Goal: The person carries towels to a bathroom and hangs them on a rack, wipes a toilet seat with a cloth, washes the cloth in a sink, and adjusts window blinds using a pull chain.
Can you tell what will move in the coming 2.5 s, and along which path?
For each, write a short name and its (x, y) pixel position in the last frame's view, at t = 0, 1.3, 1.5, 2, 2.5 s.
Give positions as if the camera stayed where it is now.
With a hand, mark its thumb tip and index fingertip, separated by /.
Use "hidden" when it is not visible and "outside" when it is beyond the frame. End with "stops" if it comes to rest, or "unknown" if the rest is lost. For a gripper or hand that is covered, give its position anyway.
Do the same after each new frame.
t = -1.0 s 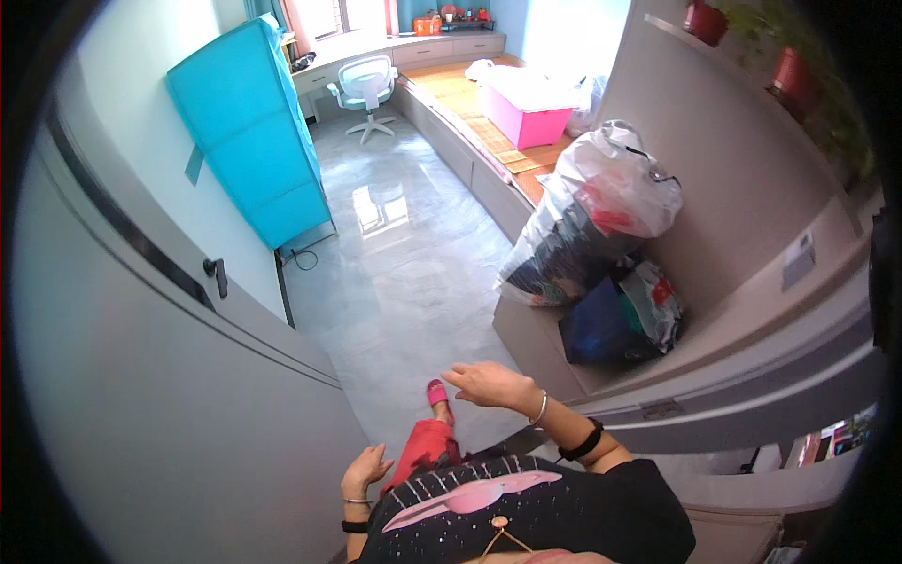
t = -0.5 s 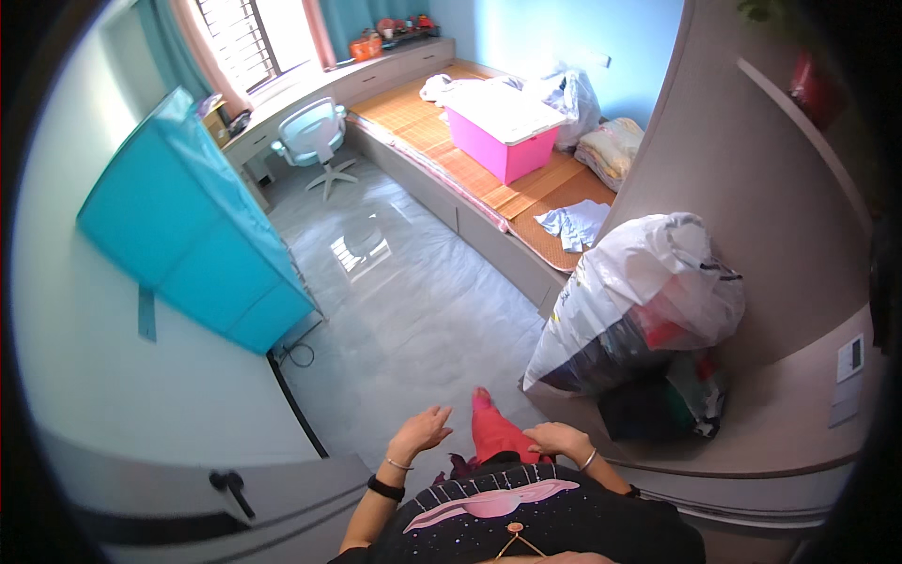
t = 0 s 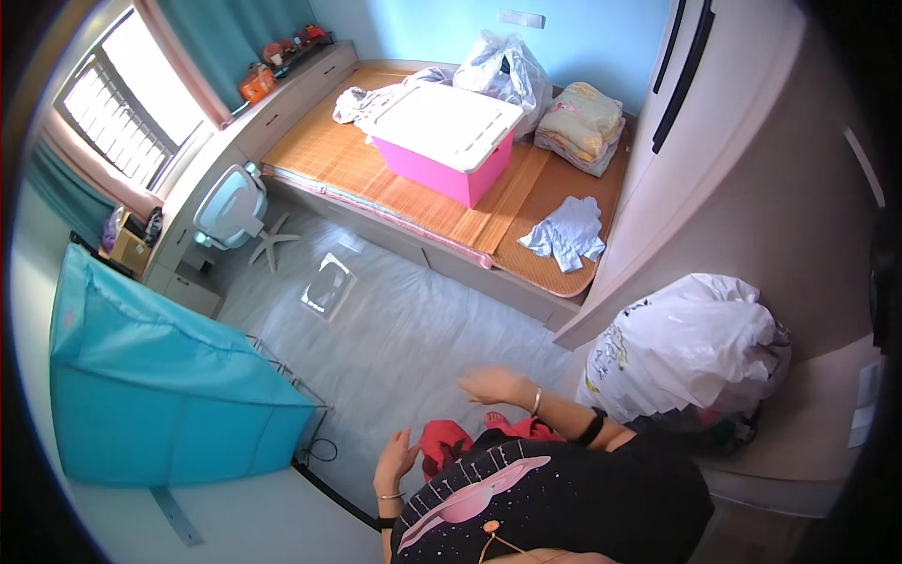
left hand: (422, 448)/(412, 430) (291, 238)/(292, 232) (290, 234)/(291, 229) (283, 188)/(286, 183) (284, 196)/(289, 192)
right hand: (471, 401)/(468, 389) (329, 182)/(334, 179) (321, 169)/(322, 168) (372, 119)/(373, 114) (396, 115)/(403, 106)

